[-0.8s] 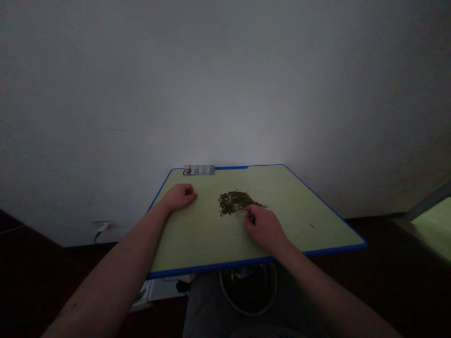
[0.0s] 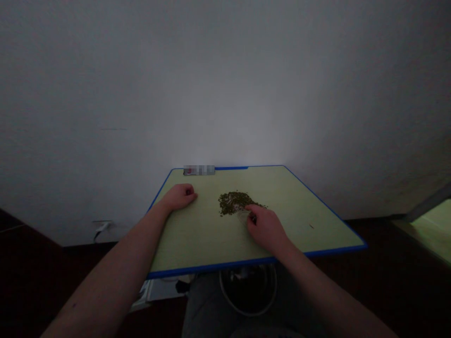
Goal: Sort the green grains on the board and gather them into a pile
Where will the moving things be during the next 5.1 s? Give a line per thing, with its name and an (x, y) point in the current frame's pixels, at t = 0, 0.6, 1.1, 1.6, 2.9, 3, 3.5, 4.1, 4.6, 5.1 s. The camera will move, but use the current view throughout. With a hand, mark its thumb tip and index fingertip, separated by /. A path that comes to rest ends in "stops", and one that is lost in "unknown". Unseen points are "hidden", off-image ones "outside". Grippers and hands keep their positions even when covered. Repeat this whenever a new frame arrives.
clear plastic scraper: (245, 217) (237, 217) (241, 220) (238, 220) (257, 219) (255, 221) (251, 217) stops
right hand: (251, 217)/(244, 208) (241, 218)/(235, 211) (249, 222)/(241, 216) (244, 221)/(237, 216) (263, 219)/(256, 215) (261, 222)/(255, 216) (256, 216)/(249, 212) stops

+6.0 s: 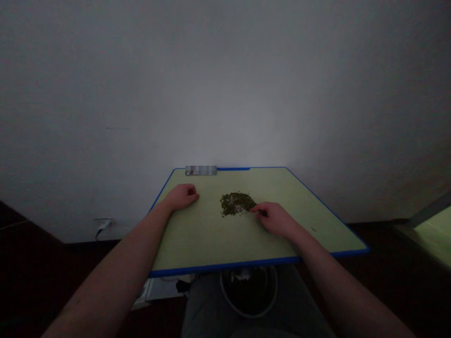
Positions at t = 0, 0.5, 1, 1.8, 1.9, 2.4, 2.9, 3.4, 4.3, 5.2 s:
clear plastic scraper: (254, 219) (255, 223) (253, 223) (254, 224) (253, 221) (250, 219) (250, 219) (250, 219) (244, 220) (245, 217)
right hand: (260, 215)/(250, 211) (258, 216)/(249, 213) (257, 217)/(249, 213) (257, 217)/(248, 213) (257, 217)/(247, 213) (256, 215)/(246, 211) (255, 214)/(246, 210) (255, 216)/(246, 210) (254, 221)/(241, 213) (252, 217)/(244, 208)

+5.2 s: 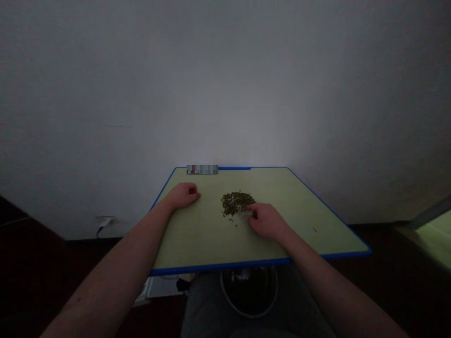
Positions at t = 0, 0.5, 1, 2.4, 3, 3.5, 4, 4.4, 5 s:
clear plastic scraper: (246, 217) (251, 220) (240, 213) (239, 211) (233, 211) (224, 213) (226, 216) (224, 214) (218, 207)
pile of green grains: (237, 202) (237, 202) (235, 202) (234, 202) (233, 200) (235, 197) (235, 198) (237, 196) (250, 198)
right hand: (253, 217)/(245, 208) (256, 217)/(248, 209) (247, 214)/(237, 207) (245, 212)/(235, 206) (240, 211)/(230, 205) (230, 210)/(220, 206) (235, 211)/(224, 208) (231, 212)/(222, 207) (224, 203)/(216, 199)

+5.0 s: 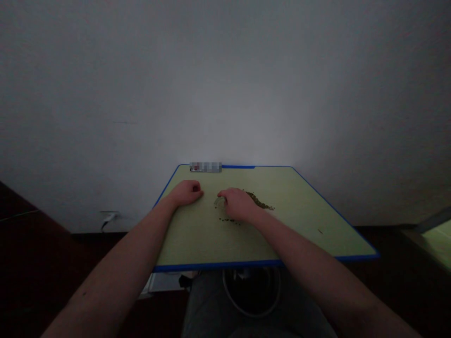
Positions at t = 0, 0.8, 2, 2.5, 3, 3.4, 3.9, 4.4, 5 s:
clear plastic scraper: (221, 206) (224, 226) (236, 233) (243, 228) (274, 219) (279, 237) (278, 234) (273, 227) (265, 220)
pile of green grains: (254, 198) (241, 197) (241, 202) stops
right hand: (227, 202)/(219, 197) (226, 220)/(217, 227) (240, 228)/(225, 231) (248, 226)/(235, 222) (280, 221)/(270, 215) (283, 235)/(271, 226) (281, 232)/(270, 224) (281, 227)/(271, 218) (274, 219)/(263, 213)

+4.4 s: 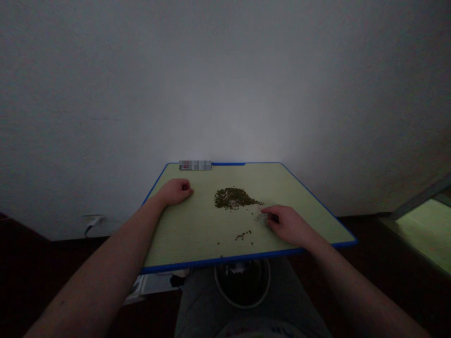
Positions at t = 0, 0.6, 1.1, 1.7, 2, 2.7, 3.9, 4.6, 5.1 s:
clear plastic scraper: (264, 221) (255, 214) (257, 208) (249, 205) (249, 208) (249, 213) (244, 208) (242, 218) (236, 225)
right hand: (271, 220)/(261, 213) (264, 213)/(253, 208) (262, 209)/(254, 204) (256, 204)/(245, 199) (256, 206)/(244, 202) (256, 211)/(245, 206) (251, 206)/(241, 201) (249, 216)/(238, 211) (244, 224)/(234, 217)

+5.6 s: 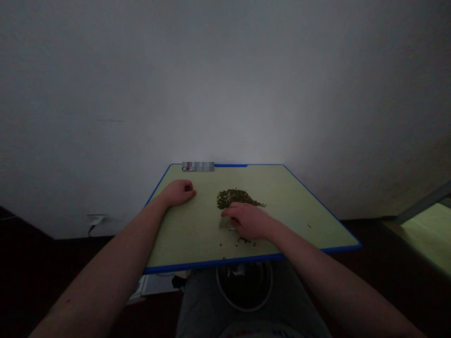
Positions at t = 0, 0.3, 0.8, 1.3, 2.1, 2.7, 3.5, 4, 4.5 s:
clear plastic scraper: (228, 223) (226, 235) (213, 250) (230, 247) (244, 242) (246, 245) (248, 244) (242, 250) (252, 248)
right hand: (234, 220)/(222, 216) (232, 230)/(219, 228) (213, 241)/(202, 255) (234, 241)/(222, 252) (250, 241)/(238, 233) (254, 245)/(243, 239) (256, 243)/(244, 237) (248, 250)/(236, 241) (260, 246)/(246, 237)

